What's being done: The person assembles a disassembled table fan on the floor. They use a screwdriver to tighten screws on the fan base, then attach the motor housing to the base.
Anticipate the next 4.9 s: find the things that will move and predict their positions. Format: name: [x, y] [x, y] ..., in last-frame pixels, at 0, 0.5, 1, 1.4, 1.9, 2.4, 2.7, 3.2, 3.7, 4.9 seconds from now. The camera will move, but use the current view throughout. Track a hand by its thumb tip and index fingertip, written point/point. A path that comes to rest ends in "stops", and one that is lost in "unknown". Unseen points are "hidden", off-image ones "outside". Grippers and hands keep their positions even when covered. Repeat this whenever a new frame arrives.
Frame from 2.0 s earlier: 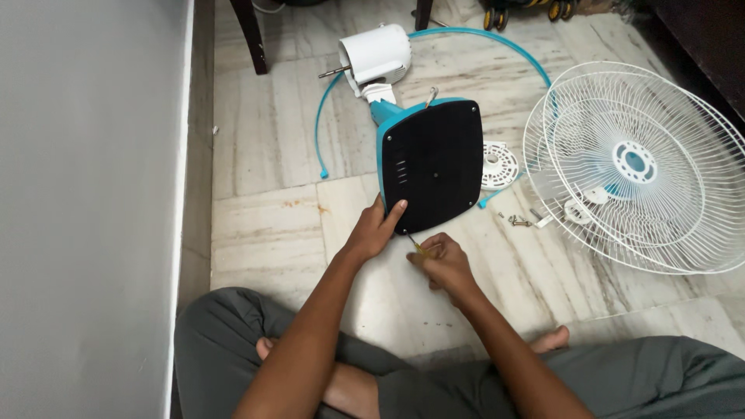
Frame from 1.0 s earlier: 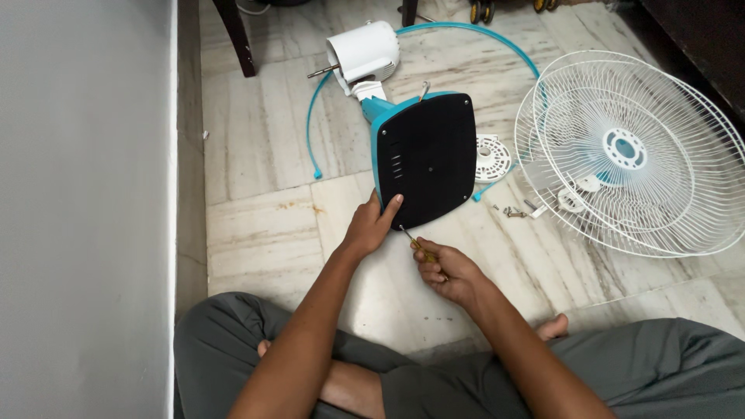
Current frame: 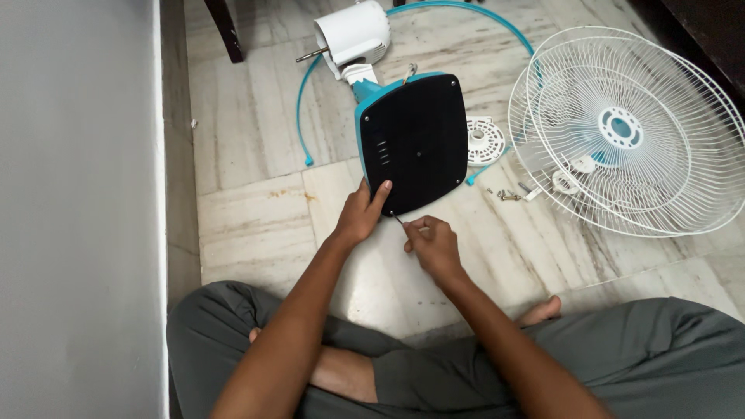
left hand: [389, 181]/[380, 182] [389, 183]/[381, 187] [392, 182]/[383, 184] [391, 184]/[381, 182] [391, 183]/[380, 188] [388, 183]/[375, 188] [390, 182]/[379, 191] [390, 183]/[377, 191] [386, 184]/[375, 192] [386, 184]/[366, 188]

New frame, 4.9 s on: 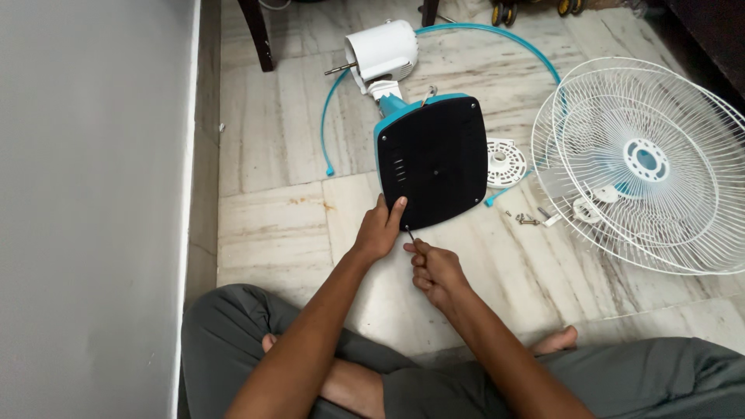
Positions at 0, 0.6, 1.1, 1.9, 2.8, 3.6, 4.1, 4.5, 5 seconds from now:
yellow-handled screwdriver: [417, 247] [416, 241] [415, 244] [461, 229] [482, 184] [480, 183] [490, 169] [490, 161] [484, 133]
left hand: [404, 198]/[383, 200] [402, 197]/[386, 200] [403, 197]/[393, 203] [406, 206]/[393, 202] [407, 190]/[374, 170] [411, 185]/[391, 175] [383, 162]/[372, 151] [382, 161]/[373, 151] [367, 128]/[371, 110]
right hand: [418, 240]/[405, 248] [412, 245]/[418, 246] [412, 241]/[413, 250] [456, 229]/[460, 232] [451, 185]/[480, 161] [440, 191]/[473, 179] [463, 157]/[469, 147] [462, 151]/[469, 147] [456, 119]/[455, 110]

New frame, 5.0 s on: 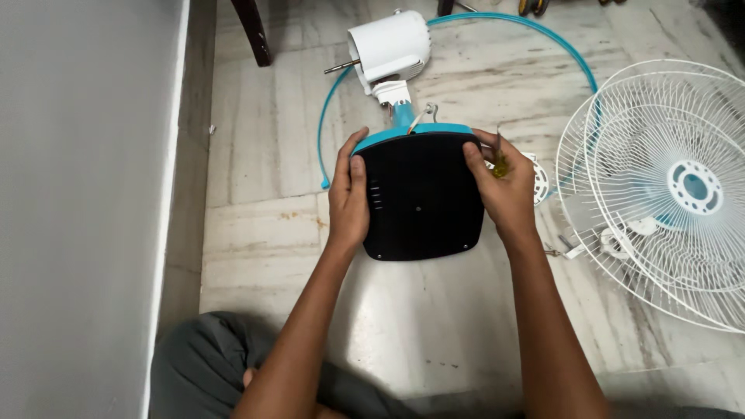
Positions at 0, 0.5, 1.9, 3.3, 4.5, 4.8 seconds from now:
teal fan base with black bottom plate: [418, 196] [412, 192] [417, 207] [403, 200] [408, 200] [414, 212]
yellow-handled screwdriver: [499, 163] [497, 162] [463, 219] [363, 178] [372, 176] [450, 201]
left hand: [356, 154]/[364, 130] [350, 152]/[363, 136] [376, 206]/[337, 164] [363, 178]/[358, 134] [361, 178]/[352, 134] [375, 180]/[353, 131]
right hand: [467, 146]/[467, 132] [464, 141]/[465, 129] [453, 230]/[466, 207] [363, 192]/[361, 169] [371, 172]/[372, 172] [439, 204]/[454, 189]

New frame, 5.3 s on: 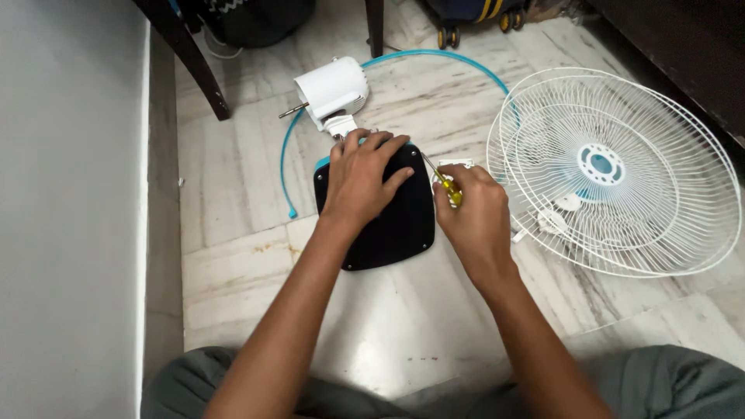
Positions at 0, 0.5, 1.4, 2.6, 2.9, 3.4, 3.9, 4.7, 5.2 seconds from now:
yellow-handled screwdriver: [445, 183] [440, 179] [433, 162] [437, 263] [437, 263] [437, 259] [432, 254] [427, 262] [370, 292]
left hand: [411, 172]/[407, 137] [411, 159]/[409, 138] [411, 159]/[410, 138] [392, 221]/[403, 128] [394, 220]/[400, 132] [407, 203]/[395, 131] [409, 179]/[397, 132] [406, 173]/[389, 108] [359, 234]/[348, 220]
right hand: [440, 184]/[444, 168] [435, 179]/[436, 162] [426, 160]/[429, 171] [433, 266]/[437, 260] [433, 265]/[437, 261] [434, 261]/[436, 258] [430, 256]/[433, 265] [426, 263]/[418, 266] [365, 291]/[371, 287]

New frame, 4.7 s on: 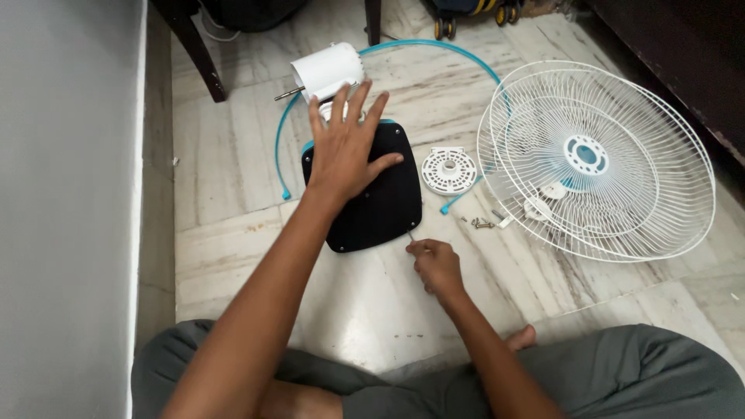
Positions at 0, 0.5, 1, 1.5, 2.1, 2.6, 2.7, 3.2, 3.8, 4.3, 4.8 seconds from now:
teal fan base with black bottom plate: [362, 186] [374, 190] [379, 182] [383, 184] [380, 183] [378, 184] [378, 185] [380, 186] [382, 186] [379, 188] [391, 185]
yellow-handled screwdriver: [418, 248] [363, 276] [367, 266] [364, 258] [357, 257] [365, 260] [360, 258] [358, 258] [359, 262] [499, 245] [473, 232]
left hand: [397, 159]/[382, 96] [353, 219]/[342, 208] [357, 216]/[349, 205] [359, 215]/[351, 206] [357, 214]/[348, 214] [354, 217]/[347, 208] [353, 218]/[350, 210] [352, 216]/[348, 210] [353, 218]/[350, 209] [359, 218]/[344, 197] [363, 216]/[345, 185]
right hand: [417, 248]/[409, 252] [358, 274]/[364, 271] [363, 266]/[366, 260] [366, 265]/[368, 256] [355, 260]/[357, 276] [361, 259]/[361, 261] [360, 259]/[362, 268] [358, 257]/[355, 263] [357, 259]/[352, 266] [478, 244]/[487, 255] [455, 222]/[458, 234]

